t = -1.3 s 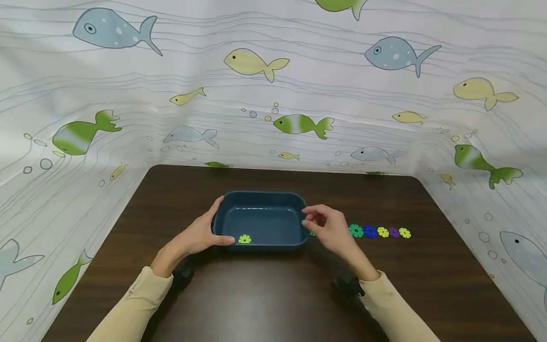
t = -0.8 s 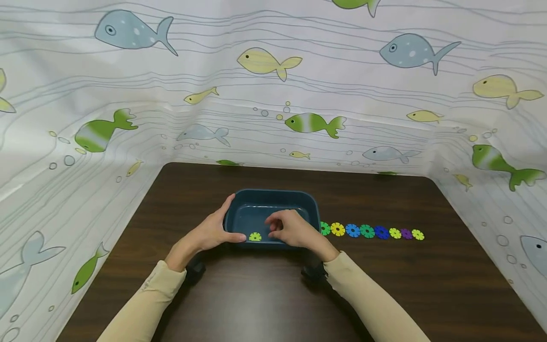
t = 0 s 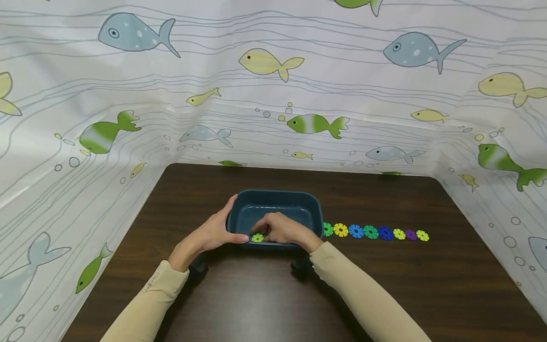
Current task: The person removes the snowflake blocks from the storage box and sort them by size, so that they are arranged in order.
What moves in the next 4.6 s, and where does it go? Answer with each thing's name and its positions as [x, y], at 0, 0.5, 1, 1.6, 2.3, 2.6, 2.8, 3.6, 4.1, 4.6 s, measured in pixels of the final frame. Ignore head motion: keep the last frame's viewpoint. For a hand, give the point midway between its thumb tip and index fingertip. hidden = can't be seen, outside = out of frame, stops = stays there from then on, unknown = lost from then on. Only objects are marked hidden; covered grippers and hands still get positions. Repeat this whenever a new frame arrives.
small yellow-green snowflake block: [257, 238] [259, 239] [261, 237] [261, 238] [264, 233] [270, 226] [276, 223] [328, 219] [372, 224] [413, 229]
right hand: [252, 240] [252, 241] [257, 240] [256, 240] [259, 237] [264, 232] [270, 228] [324, 222] [367, 226] [409, 231]

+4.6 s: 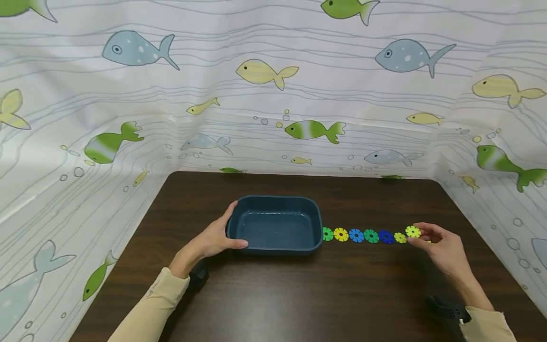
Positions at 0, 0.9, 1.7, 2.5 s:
small yellow-green snowflake block: [413, 232] [439, 236] [436, 237] [434, 238]
right hand: [409, 234] [439, 238] [436, 238] [443, 234]

